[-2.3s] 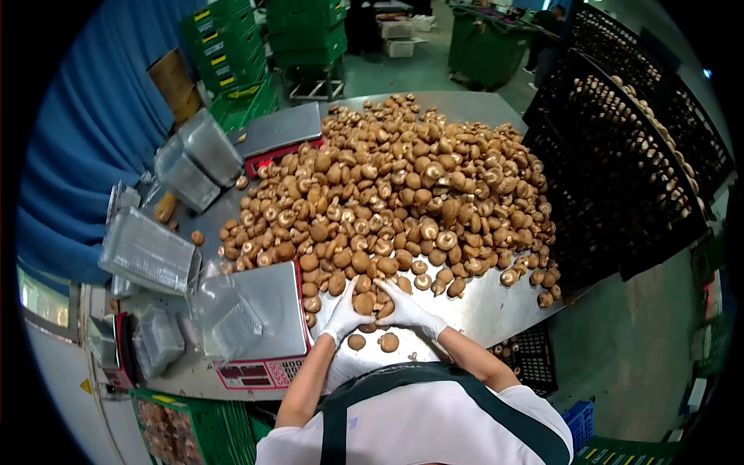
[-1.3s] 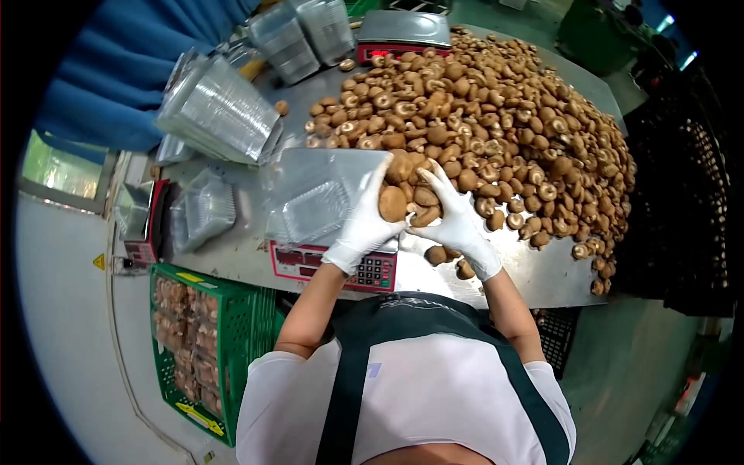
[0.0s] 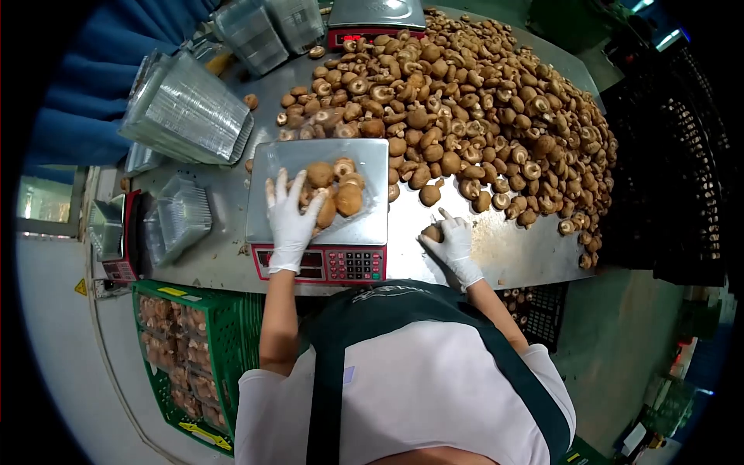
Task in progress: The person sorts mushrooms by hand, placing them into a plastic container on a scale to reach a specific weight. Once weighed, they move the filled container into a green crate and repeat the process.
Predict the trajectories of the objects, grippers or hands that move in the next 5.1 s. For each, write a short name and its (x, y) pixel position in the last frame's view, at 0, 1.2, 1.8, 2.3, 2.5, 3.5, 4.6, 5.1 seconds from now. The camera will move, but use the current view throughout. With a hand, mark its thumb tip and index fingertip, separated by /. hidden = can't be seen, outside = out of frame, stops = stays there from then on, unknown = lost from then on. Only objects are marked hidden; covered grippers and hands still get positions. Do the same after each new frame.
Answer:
clear plastic clamshell container: (331, 195) (343, 188) (343, 188) (343, 188) (343, 188) (356, 180) (341, 188) (341, 188)
handful of brown mushrooms: (332, 192) (344, 190) (344, 190) (344, 190) (344, 190) (356, 179) (340, 191) (340, 191)
brown mushroom: (432, 234) (441, 228) (447, 206) (393, 165) hidden hidden hidden hidden
brown mushroom: hidden hidden hidden hidden hidden hidden (401, 156) (363, 167)
left hand: (323, 196)/(302, 173) (249, 206)/(244, 196) (269, 156)/(268, 149) (273, 153)/(267, 148) (260, 145)/(263, 142) (383, 195)/(382, 165) (289, 188)/(284, 174) (259, 167)/(250, 158)
right hand: (422, 239)/(437, 226) (432, 203)/(438, 190) (442, 211)/(446, 198) (390, 176)/(390, 152) (436, 179)/(436, 164) (494, 246)/(496, 239) (405, 167)/(416, 144) (456, 189)/(455, 178)

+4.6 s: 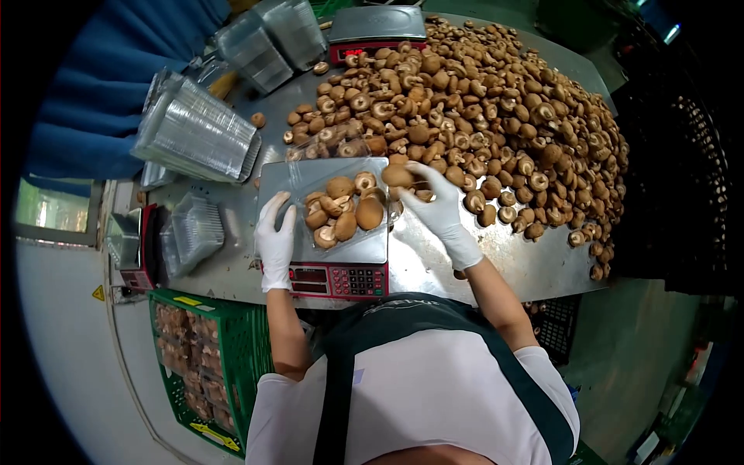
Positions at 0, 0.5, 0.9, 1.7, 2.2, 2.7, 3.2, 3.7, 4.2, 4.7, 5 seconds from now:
clear plastic clamshell container: (343, 209) (343, 209) (343, 209) (344, 207) (353, 274) (332, 233) (343, 211) (326, 215) (311, 219) (333, 205) (347, 202)
handful of brown mushrooms: (343, 210) (343, 210) (343, 210) (338, 212) (341, 285) (310, 257) (308, 244) (261, 258) (261, 258) (329, 206) (348, 201)
brown mushroom: (398, 176) (363, 187) (363, 187) hidden hidden hidden hidden hidden hidden hidden hidden
brown mushroom: hidden hidden hidden hidden hidden hidden hidden (308, 206) (303, 210) (525, 263) hidden
left hand: (290, 210)/(285, 197) (262, 189)/(255, 180) (275, 164)/(278, 159) (317, 252)/(315, 245) (316, 275)/(303, 261) (321, 282)/(307, 286) (336, 255)/(316, 198) (280, 204)/(288, 183) (251, 197)/(242, 183) (331, 219)/(320, 187) (341, 215)/(332, 178)
right hand: (399, 188)/(409, 165) (454, 206)/(454, 195) (452, 206)/(450, 199) (393, 216)/(394, 209) (393, 242)/(387, 239) (391, 242)/(391, 238) (382, 225)/(387, 217) (383, 222)/(389, 213) (307, 212)/(313, 198) (530, 261)/(531, 258) (540, 282)/(544, 282)

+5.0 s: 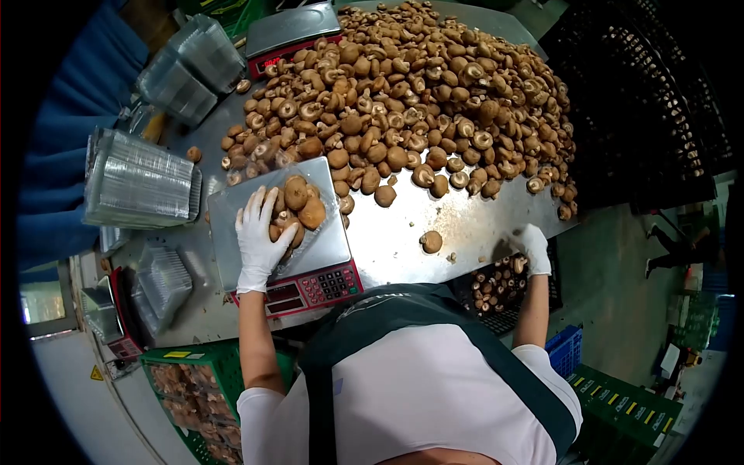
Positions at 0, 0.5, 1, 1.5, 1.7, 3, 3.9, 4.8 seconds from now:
clear plastic clamshell container: (295, 210) (290, 213) (290, 213) (290, 213) (290, 213) (290, 235) (207, 452) (198, 444)
handful of brown mushrooms: (295, 209) (290, 215) (290, 215) (290, 215) (290, 215) (290, 236) (207, 453) (198, 445)
brown mushroom: (396, 157) (397, 157) (324, 175) (281, 214) (281, 214) hidden hidden hidden
left hand: (293, 225)/(275, 191) (251, 242)/(220, 222) (241, 238)/(216, 226) (202, 250)/(192, 242) (198, 230)/(198, 224) (277, 285)/(270, 278) outside (183, 393)/(191, 386)
right hand: (510, 236)/(514, 235) (397, 167)/(397, 145) (332, 188)/(323, 168) (351, 169)/(343, 152) (376, 168)/(373, 154) (347, 226)/(345, 221) (302, 356)/(301, 354) (313, 344)/(315, 342)

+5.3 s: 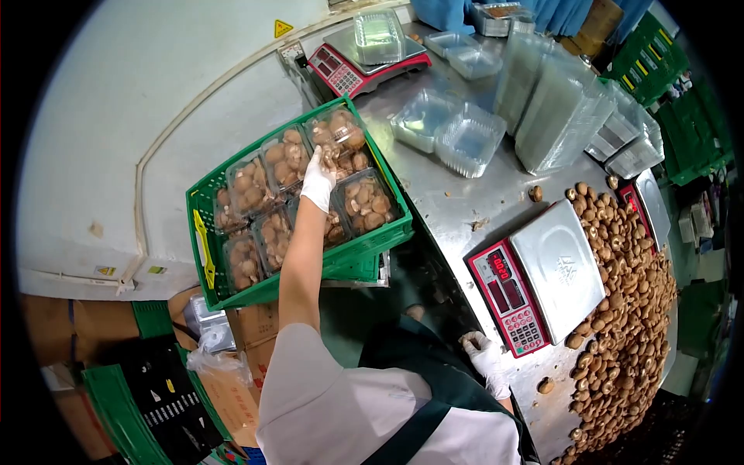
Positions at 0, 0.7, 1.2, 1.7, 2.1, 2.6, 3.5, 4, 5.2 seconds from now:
clear plastic clamshell container: (336, 133) (337, 126) (505, 164) (586, 301) (590, 299) (599, 301) (595, 302) stops
left hand: (317, 146)/(321, 147) (312, 137)/(317, 136) (481, 194)/(485, 203) (562, 350)/(559, 346) (567, 308)/(609, 294) (581, 322)/(610, 294) (579, 319)/(606, 295) (612, 288)/(626, 270) (594, 327)/(608, 319)
right hand: (465, 340)/(463, 339) (466, 342)/(467, 338) (502, 328)/(503, 323) (575, 335)/(569, 333) (592, 327)/(588, 323) (579, 320)/(576, 318) (586, 321)/(582, 321) (574, 323)/(573, 326) (611, 351)/(609, 344)

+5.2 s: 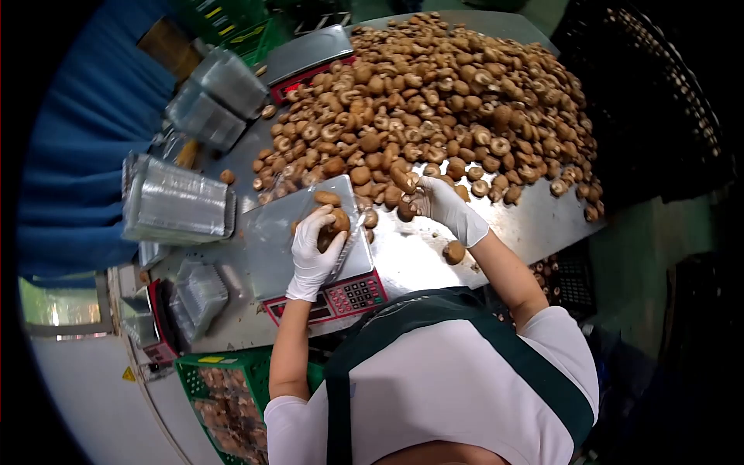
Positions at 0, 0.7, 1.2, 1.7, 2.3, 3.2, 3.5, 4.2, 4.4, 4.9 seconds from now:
clear plastic clamshell container: (320, 227) (330, 230) (328, 234) (326, 240) (326, 240) (316, 241) (326, 236) (300, 271) (279, 315) (196, 392)
brown mushroom: (402, 179) (565, 257) hidden hidden hidden hidden hidden hidden hidden hidden
brown mushroom: hidden (462, 168) (462, 168) (448, 199) (338, 220) (338, 220) (307, 237) (279, 280) (260, 326) hidden
left hand: (342, 234)/(331, 218) (351, 235)/(352, 224) (330, 253)/(331, 245) (290, 254)/(289, 246) (254, 272)/(244, 263) (254, 261)/(252, 249) (302, 280)/(300, 279) (284, 322)/(276, 308) (271, 351)/(266, 346) (193, 390)/(187, 405)
right hand: (412, 178)/(401, 180) (558, 262)/(564, 266) (459, 202)/(459, 185) (470, 198)/(440, 189) (356, 229)/(343, 202) (368, 224)/(358, 212) (365, 230)/(367, 222) (343, 282)/(342, 271) (323, 329)/(318, 322) (331, 325)/(330, 324)

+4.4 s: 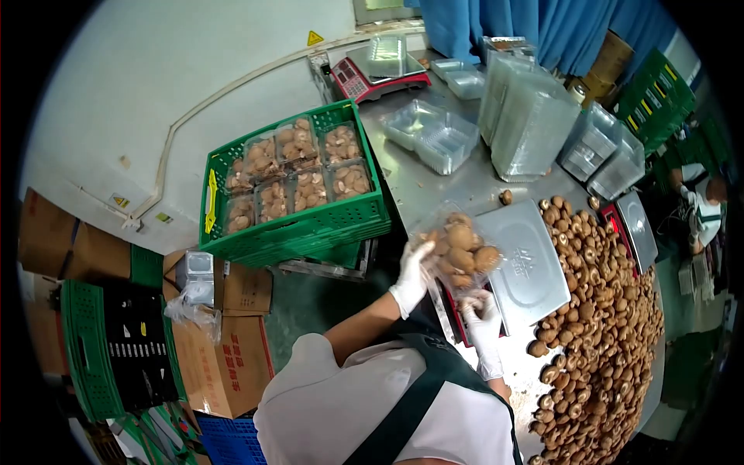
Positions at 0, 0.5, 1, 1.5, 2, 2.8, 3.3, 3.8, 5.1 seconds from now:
clear plastic clamshell container: (462, 250) (333, 130) (343, 124) hidden hidden hidden hidden hidden hidden
clear plastic clamshell container: (445, 142) (445, 142) (444, 140) (442, 140) (436, 60) (526, 258) (518, 263) stops
bunch of brown mushrooms: hidden hidden hidden hidden hidden hidden (570, 406) (558, 386) (533, 392)
left hand: (430, 243)/(424, 232) (333, 124)/(309, 113) (430, 131)/(429, 120) (454, 147)/(456, 142) (426, 70)/(423, 60) (550, 323)/(563, 308) (558, 403)/(588, 392) (536, 386)/(559, 374) (506, 384)/(529, 372)
right hand: (463, 302)/(469, 296) (460, 306)/(459, 304) (470, 318)/(469, 317) (476, 341)/(474, 339) (496, 377)/(500, 378) (551, 416)/(560, 423) (563, 413)/(576, 426) (540, 394)/(563, 393) (537, 411)/(551, 411)

